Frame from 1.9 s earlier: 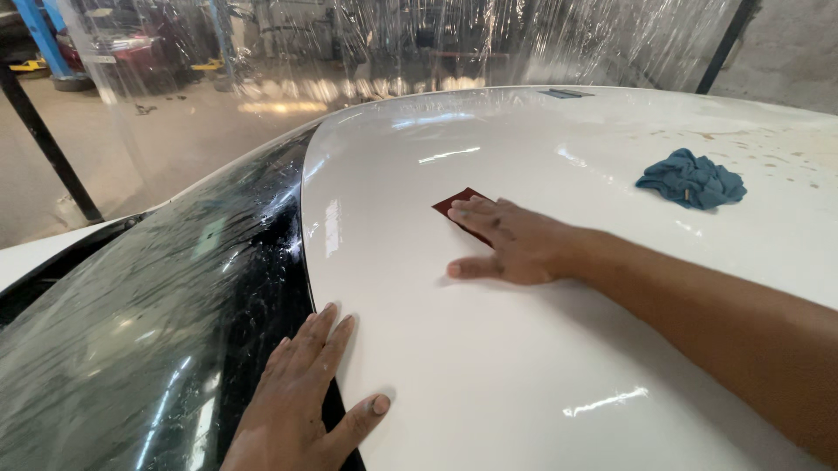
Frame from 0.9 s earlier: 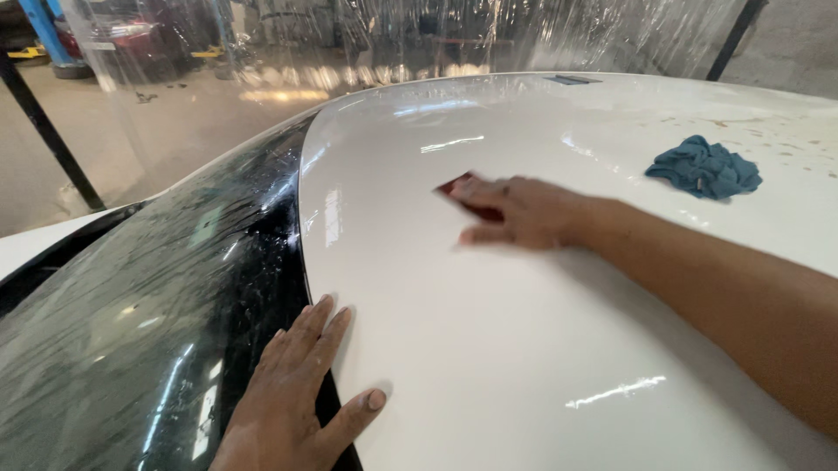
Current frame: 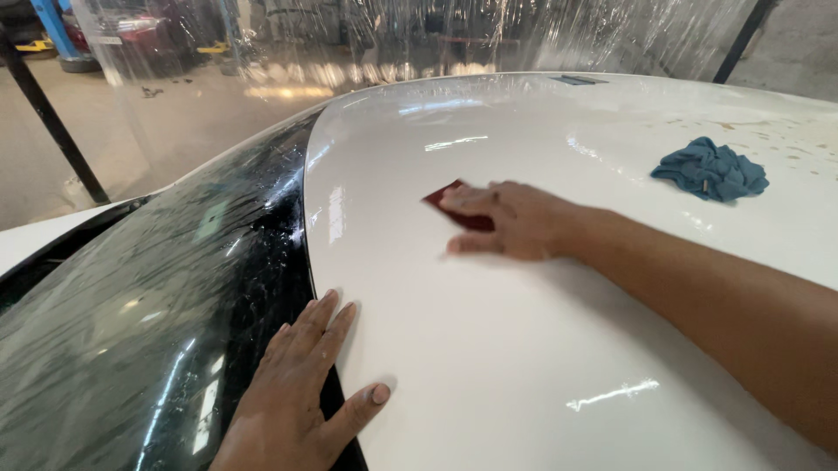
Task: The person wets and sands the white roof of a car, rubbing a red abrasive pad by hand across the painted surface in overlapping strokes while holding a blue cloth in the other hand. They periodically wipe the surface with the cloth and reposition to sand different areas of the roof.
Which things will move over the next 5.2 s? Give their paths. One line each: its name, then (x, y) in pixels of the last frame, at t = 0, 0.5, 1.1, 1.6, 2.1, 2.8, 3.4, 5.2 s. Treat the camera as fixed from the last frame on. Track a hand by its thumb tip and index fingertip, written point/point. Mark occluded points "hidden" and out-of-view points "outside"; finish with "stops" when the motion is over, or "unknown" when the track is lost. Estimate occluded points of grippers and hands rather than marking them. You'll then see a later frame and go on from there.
red sandpaper sheet: (460, 208) (464, 254) (463, 252) (465, 249) (479, 253) (430, 218) hidden (413, 231)
blue cloth: (710, 170) (710, 170) (710, 170) (710, 170) (700, 149) outside outside hidden
left hand: (381, 384)/(344, 305) (381, 380)/(348, 307) (380, 378)/(344, 308) (379, 378)/(345, 309) (519, 285)/(523, 238) (496, 268)/(490, 233) outside (425, 235)/(387, 227)
right hand: (452, 236)/(455, 197) (439, 244)/(442, 234) (452, 241)/(459, 189) (484, 228)/(485, 196) (650, 162)/(689, 137) outside outside unknown

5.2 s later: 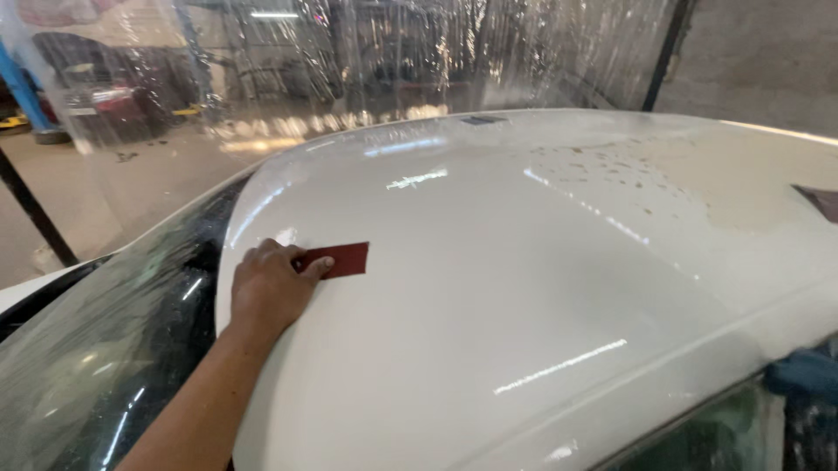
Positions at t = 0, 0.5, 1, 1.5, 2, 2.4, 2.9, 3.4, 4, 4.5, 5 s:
red sandpaper sheet: (333, 260) (399, 219) (422, 205) (444, 191) (352, 221) (392, 205) (414, 192) (415, 201) (375, 234) (448, 213) (267, 217)
blue cloth: hidden (489, 249) (461, 163) (501, 167) (465, 167) (418, 146) (534, 167) (530, 168) stops
left hand: (326, 261)/(299, 258) (428, 235)/(399, 218) (512, 230)/(489, 208) (476, 209)/(442, 180) (390, 252)/(360, 210) (437, 229)/(410, 200) (458, 221)/(427, 187) (454, 239)/(426, 197) (407, 286)/(381, 231) (495, 269)/(462, 208) (317, 227)/(279, 204)

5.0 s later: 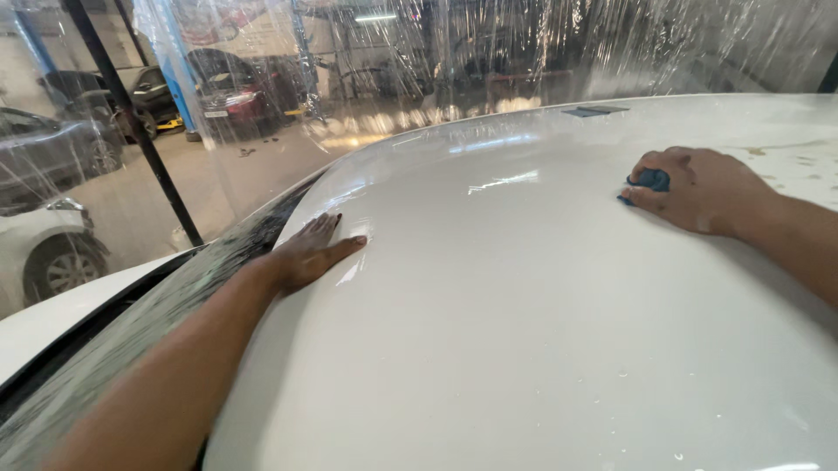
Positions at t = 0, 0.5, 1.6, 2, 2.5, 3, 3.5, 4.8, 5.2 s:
red sandpaper sheet: (325, 225) (336, 251) outside outside (300, 302) (268, 303) (321, 258) (516, 239) (358, 224)
left hand: (368, 243)/(335, 213) (361, 299)/(350, 239) outside outside (340, 378)/(317, 304) (363, 335)/(321, 266) (400, 297)/(362, 237) (509, 309)/(495, 234) (411, 262)/(383, 214)
right hand: (629, 195)/(644, 182) (643, 193)/(658, 183) (614, 186)/(636, 175) (634, 194)/(650, 179) (631, 197)/(645, 181) (630, 198)/(645, 184) (635, 200)/(649, 184) (632, 197)/(645, 183) (645, 197)/(656, 184)

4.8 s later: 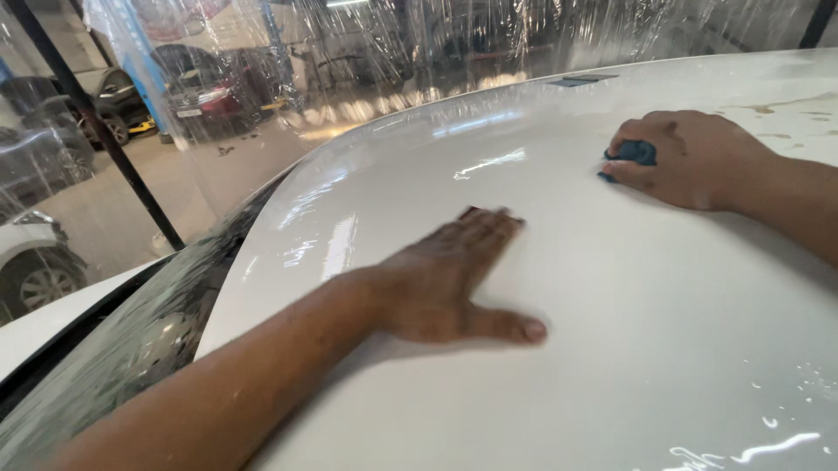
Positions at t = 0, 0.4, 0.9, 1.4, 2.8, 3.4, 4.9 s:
red sandpaper sheet: (487, 224) (317, 219) (272, 249) outside (685, 242) (572, 313) (549, 314)
blue cloth: (632, 154) (638, 153) (632, 152) (631, 146) (649, 148) stops
left hand: (483, 300)/(467, 219) (376, 257)/(347, 207) (301, 289)/(281, 245) outside (331, 248)/(316, 220) (283, 267)/(276, 240) (227, 336)/(223, 308)
right hand: (607, 169)/(621, 154) (621, 169)/(632, 154) (609, 170)/(622, 153) (574, 164)/(593, 148) (689, 261)/(675, 216) (537, 319)/(541, 308) (525, 327)/(527, 316)

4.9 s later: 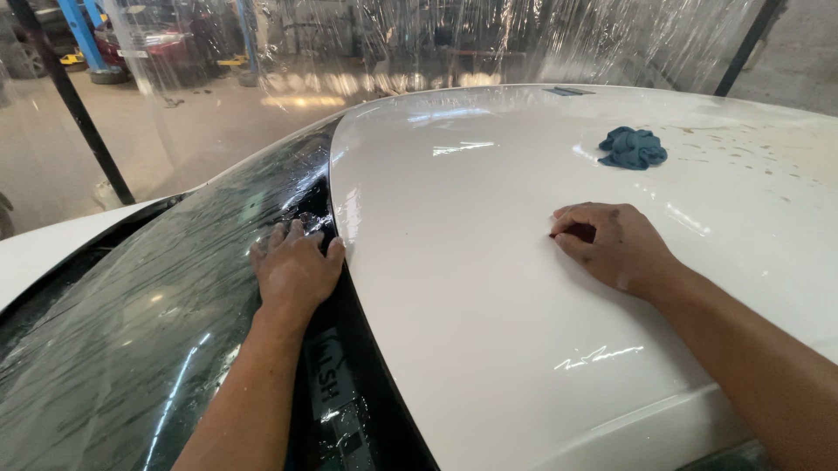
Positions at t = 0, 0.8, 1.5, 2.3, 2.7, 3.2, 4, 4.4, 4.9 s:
red sandpaper sheet: (577, 233) (577, 231) (575, 181) (361, 332) (344, 209) (543, 172) (496, 420) (590, 380) (524, 407)
left hand: (343, 241)/(328, 225) (259, 252)/(242, 252) (388, 252)/(364, 216) (339, 250)/(320, 226) (330, 250)/(321, 228) (383, 251)/(365, 219) (377, 256)/(353, 225) stops
right hand: (563, 240)/(561, 236) (562, 240)/(561, 235) (526, 209)/(557, 177) (380, 403)/(360, 331) (326, 261)/(337, 208) (498, 201)/(520, 166) outside/(478, 461) outside/(555, 446) outside/(521, 468)

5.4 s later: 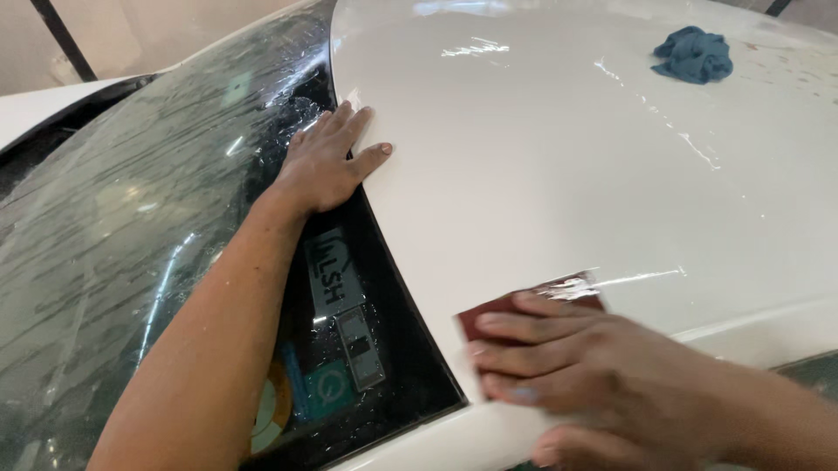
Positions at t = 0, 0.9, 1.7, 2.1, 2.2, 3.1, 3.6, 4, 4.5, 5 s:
red sandpaper sheet: (524, 324) (681, 122) (520, 187) (517, 208) (581, 134) (546, 115) (594, 100) (549, 140) (597, 111) (599, 105)
left hand: (385, 150)/(361, 112) (382, 152)/(358, 113) (382, 153)/(357, 115) (384, 152)/(360, 113) (383, 153)/(359, 116) (380, 154)/(357, 114) (431, 184)/(418, 127) stops
right hand: (540, 435)/(506, 390) (603, 172)/(635, 119) (492, 256)/(480, 182) (504, 275)/(498, 186) (550, 190)/(562, 131) (520, 166)/(529, 116) (550, 139)/(569, 98) (528, 191)/(533, 133) (548, 157)/(562, 110) (539, 149)/(558, 100)

